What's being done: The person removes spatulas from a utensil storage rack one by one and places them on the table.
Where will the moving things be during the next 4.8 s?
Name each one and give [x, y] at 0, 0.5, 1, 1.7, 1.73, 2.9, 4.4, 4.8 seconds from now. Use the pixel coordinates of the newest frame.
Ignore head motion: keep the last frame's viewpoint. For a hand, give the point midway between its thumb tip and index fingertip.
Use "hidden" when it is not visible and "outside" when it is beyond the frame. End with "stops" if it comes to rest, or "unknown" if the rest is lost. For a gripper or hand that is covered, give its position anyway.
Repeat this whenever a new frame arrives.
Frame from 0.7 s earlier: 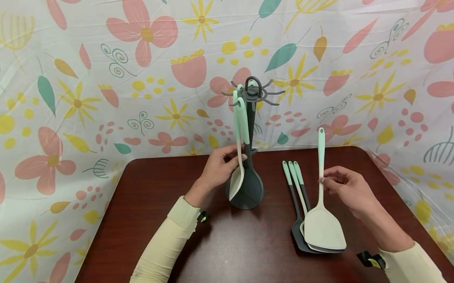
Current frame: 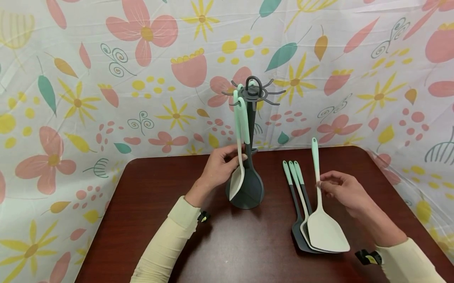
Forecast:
right hand: [325, 181] [323, 185] [321, 189] [319, 193] [319, 193] [318, 194] [319, 193] [317, 184]

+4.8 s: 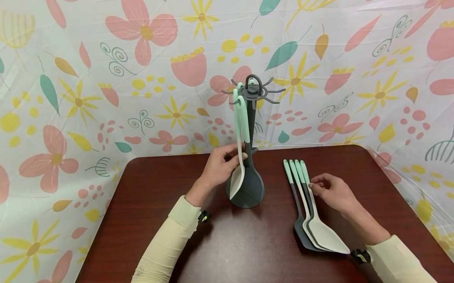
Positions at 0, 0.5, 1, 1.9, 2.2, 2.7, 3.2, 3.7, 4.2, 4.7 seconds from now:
right hand: [318, 184] [316, 180] [312, 175] [295, 163] [289, 160] [281, 155] [273, 151] [267, 145] [261, 141] [258, 140]

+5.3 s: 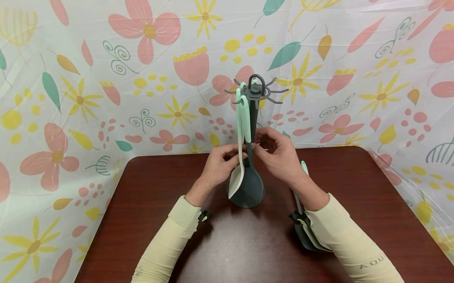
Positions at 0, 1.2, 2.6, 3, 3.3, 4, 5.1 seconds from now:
left hand: [255, 152] [241, 147] [255, 142] [256, 143] [259, 144] [260, 145] [256, 151]

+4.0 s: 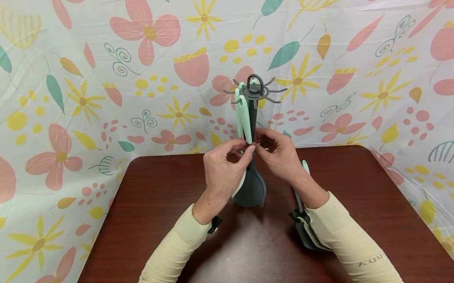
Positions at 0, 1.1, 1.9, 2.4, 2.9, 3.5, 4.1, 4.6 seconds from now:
dark gray spatula with mint handle: [253, 160] [249, 164] [239, 168] [225, 171] [214, 176] [202, 188] [198, 195] [197, 200]
left hand: [259, 145] [255, 150] [244, 154] [230, 156] [220, 159] [210, 167] [206, 177] [206, 183]

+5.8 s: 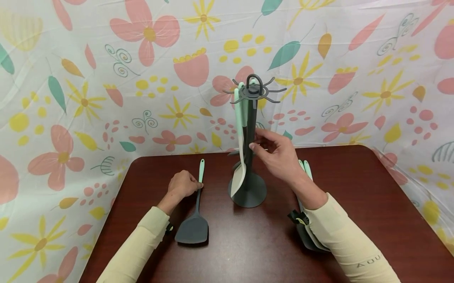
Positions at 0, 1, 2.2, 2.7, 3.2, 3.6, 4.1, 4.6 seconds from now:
dark gray spatula with mint handle: [198, 201] [197, 213] stops
left hand: [208, 187] [207, 183] [233, 158] [243, 149] [250, 146] stops

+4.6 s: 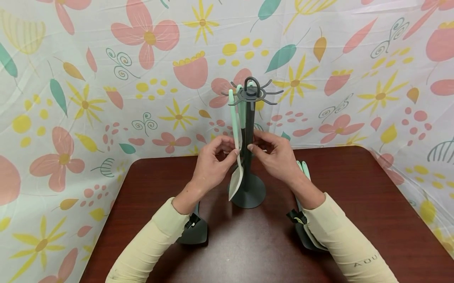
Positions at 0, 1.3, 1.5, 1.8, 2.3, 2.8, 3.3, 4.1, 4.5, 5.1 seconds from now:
white spatula with mint handle: [237, 152] [228, 151] [226, 153] [222, 154] [214, 158] [206, 163] [200, 173] [194, 186] [193, 192] [193, 197]
left hand: [246, 148] [236, 147] [233, 148] [229, 149] [222, 151] [214, 154] [208, 162] [203, 173] [202, 179] [202, 184]

